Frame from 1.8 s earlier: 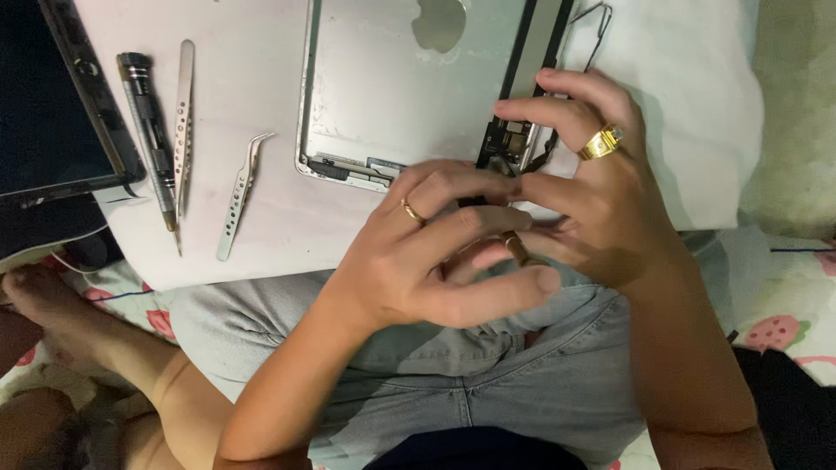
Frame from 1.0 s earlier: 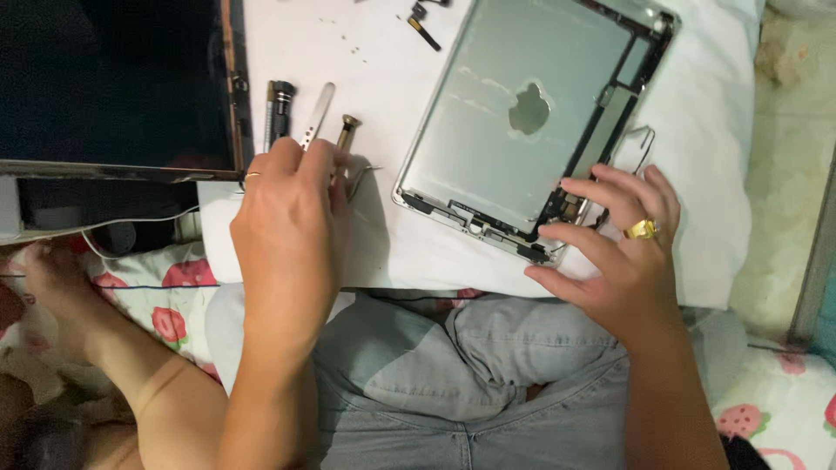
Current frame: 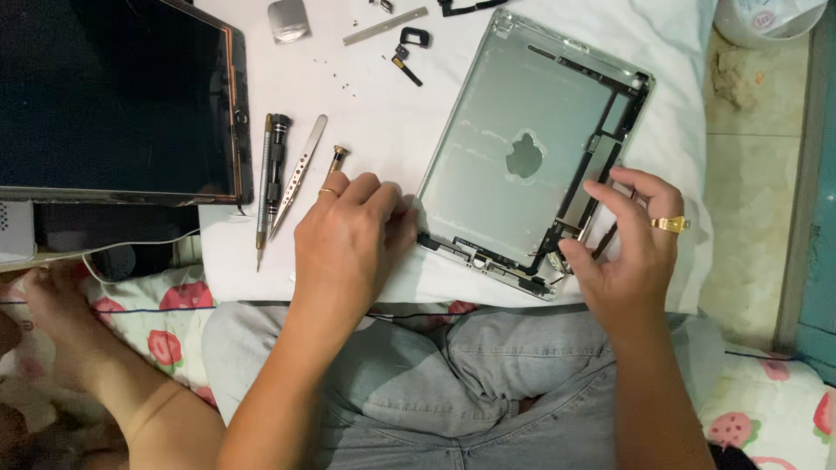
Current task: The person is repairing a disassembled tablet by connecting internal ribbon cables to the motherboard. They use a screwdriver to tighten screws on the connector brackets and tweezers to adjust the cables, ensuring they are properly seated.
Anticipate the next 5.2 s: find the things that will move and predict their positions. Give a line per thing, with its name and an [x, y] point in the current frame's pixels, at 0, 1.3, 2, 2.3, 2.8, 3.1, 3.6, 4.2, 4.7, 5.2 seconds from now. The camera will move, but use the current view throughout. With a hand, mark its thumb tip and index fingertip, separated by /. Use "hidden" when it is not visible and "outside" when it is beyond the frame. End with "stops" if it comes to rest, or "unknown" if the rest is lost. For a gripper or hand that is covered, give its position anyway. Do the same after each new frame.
black antenna flex cable: [610, 235] [608, 251] [612, 246] [617, 248] [623, 241] [629, 237] [620, 249] [503, 255] [498, 249] [490, 244]
left hand: [404, 203]/[383, 225] [79, 324]/[56, 293] [239, 231]/[272, 235] [259, 219]/[293, 217] [273, 204]/[313, 204] [427, 224]/[451, 234] [548, 271]/[548, 209] [458, 221]/[469, 209] [431, 225]/[453, 205] [434, 219]/[454, 196]
right hand: [565, 238]/[588, 185] [633, 199]/[627, 185] [629, 203]/[639, 188] [630, 204]/[645, 184] [632, 202]/[654, 185] [674, 206]/[666, 195] [607, 243]/[722, 247] [545, 190]/[515, 171] [537, 254]/[526, 243] [517, 273]/[511, 251]

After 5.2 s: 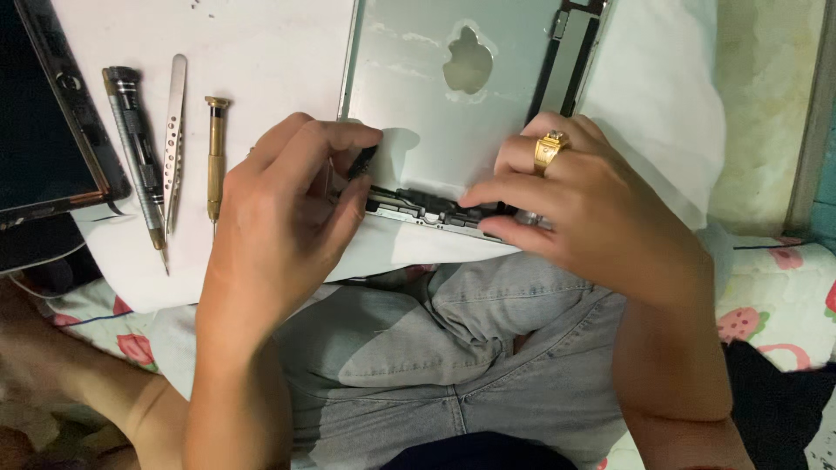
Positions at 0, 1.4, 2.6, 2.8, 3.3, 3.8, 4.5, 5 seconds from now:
black antenna flex cable: [428, 201] [427, 198] [461, 208] [461, 207] [462, 207] [459, 208] [449, 208] [403, 195]
left hand: [354, 178]/[370, 145] [369, 168]/[373, 151] [456, 181]/[427, 188] [456, 189]/[437, 190] [459, 187]/[430, 187] [459, 191]/[434, 189] [457, 188]/[441, 189] [417, 233]/[436, 189]
right hand: [477, 224]/[466, 197] [484, 201]/[468, 193] [476, 200]/[488, 206] [477, 202]/[487, 203] [477, 199]/[493, 208] [480, 202]/[477, 206] [499, 188]/[470, 197] [517, 196]/[476, 201]

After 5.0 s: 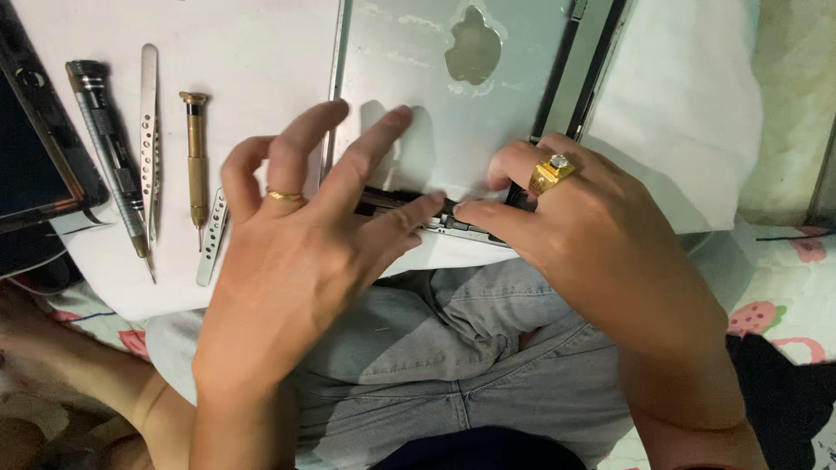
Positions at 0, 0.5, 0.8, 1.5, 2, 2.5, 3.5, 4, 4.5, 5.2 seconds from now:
black antenna flex cable: [398, 200] [380, 199] [379, 197] [385, 201] [374, 198] [368, 198] [381, 208] [378, 208] [377, 207] [372, 198]
left hand: [413, 241]/[434, 193] [407, 234]/[401, 200] [407, 246]/[404, 185] [355, 207]/[376, 180] [346, 186]/[343, 163] [333, 177]/[328, 164] [338, 187]/[334, 188] [339, 189]/[335, 194] [311, 186]/[327, 174] [341, 191]/[326, 155]
right hand: [523, 200]/[478, 205] [519, 205]/[444, 201] [529, 207]/[433, 202] [417, 216]/[411, 197] [402, 221]/[412, 203] [404, 220]/[407, 197] [407, 248]/[419, 215] [408, 239]/[413, 215] [413, 235]/[413, 221] [410, 225]/[408, 201]

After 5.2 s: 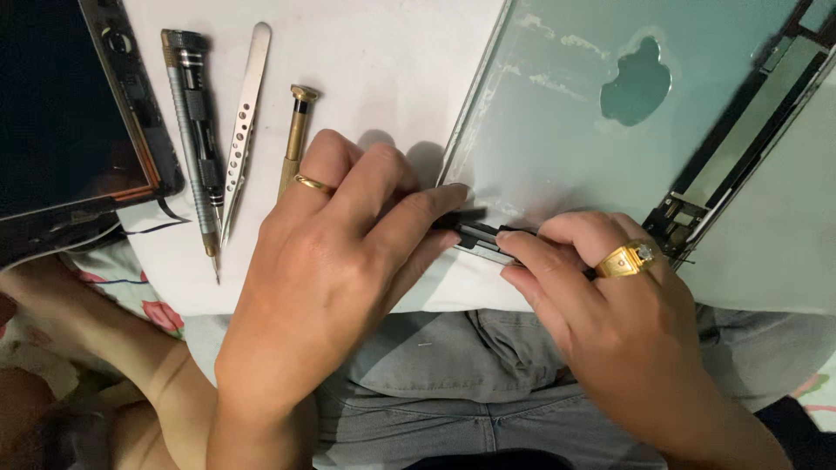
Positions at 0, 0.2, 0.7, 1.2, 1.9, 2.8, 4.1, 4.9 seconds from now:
left hand: [456, 221]/[444, 176] [448, 198]/[432, 187] [459, 202]/[413, 212] [445, 205]/[438, 184] [451, 211]/[408, 211] [448, 213]/[446, 201] [430, 205]/[429, 197] [438, 223]/[443, 226]
right hand: [507, 259]/[511, 234] [506, 259]/[511, 233] [504, 263]/[508, 236] [554, 251]/[464, 235] [498, 247]/[491, 218] [532, 233]/[478, 232] [539, 251]/[468, 237] [490, 284]/[475, 271]

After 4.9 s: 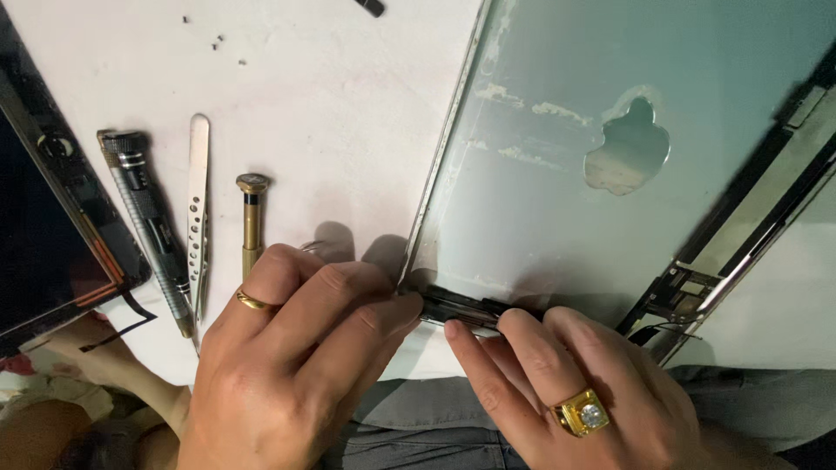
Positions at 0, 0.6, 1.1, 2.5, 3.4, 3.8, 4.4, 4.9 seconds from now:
black antenna flex cable: [460, 303] [465, 303] [462, 301] [444, 278] stops
left hand: [399, 295]/[409, 294] [407, 281]/[413, 289] [409, 303]/[435, 279] [372, 269]/[395, 255] [367, 256]/[394, 263] [364, 254]/[396, 254] [363, 256]/[394, 251] [350, 229]/[364, 276]
right hand: [473, 339]/[457, 325] [483, 338]/[454, 320] [480, 338]/[473, 314] [481, 247]/[479, 245] [487, 264]/[479, 250] [482, 249]/[477, 259] [490, 228]/[487, 258] [477, 233]/[488, 255]

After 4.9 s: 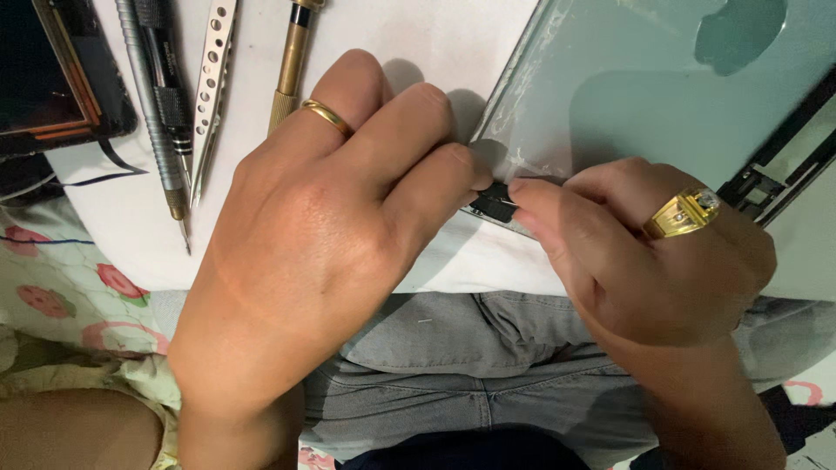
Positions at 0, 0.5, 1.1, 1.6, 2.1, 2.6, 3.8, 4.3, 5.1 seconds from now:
black antenna flex cable: [498, 193] [491, 194] [501, 192] [520, 195] [515, 200] [515, 182] [491, 169] [495, 173] [481, 171]
left hand: [414, 118]/[427, 173] [432, 132]/[413, 186] [415, 132]/[435, 179] [431, 135]/[437, 176] [417, 141]/[449, 167] [440, 152]/[451, 166] [459, 121]/[428, 140] [406, 133]/[435, 148] [413, 133]/[447, 130]
right hand: [517, 163]/[531, 184] [501, 188]/[531, 204] [519, 180]/[522, 192] [505, 195]/[510, 193] [494, 212]/[545, 225] [503, 166]/[508, 220] [506, 198]/[495, 184] [502, 202]/[509, 192] [495, 192]/[509, 199]

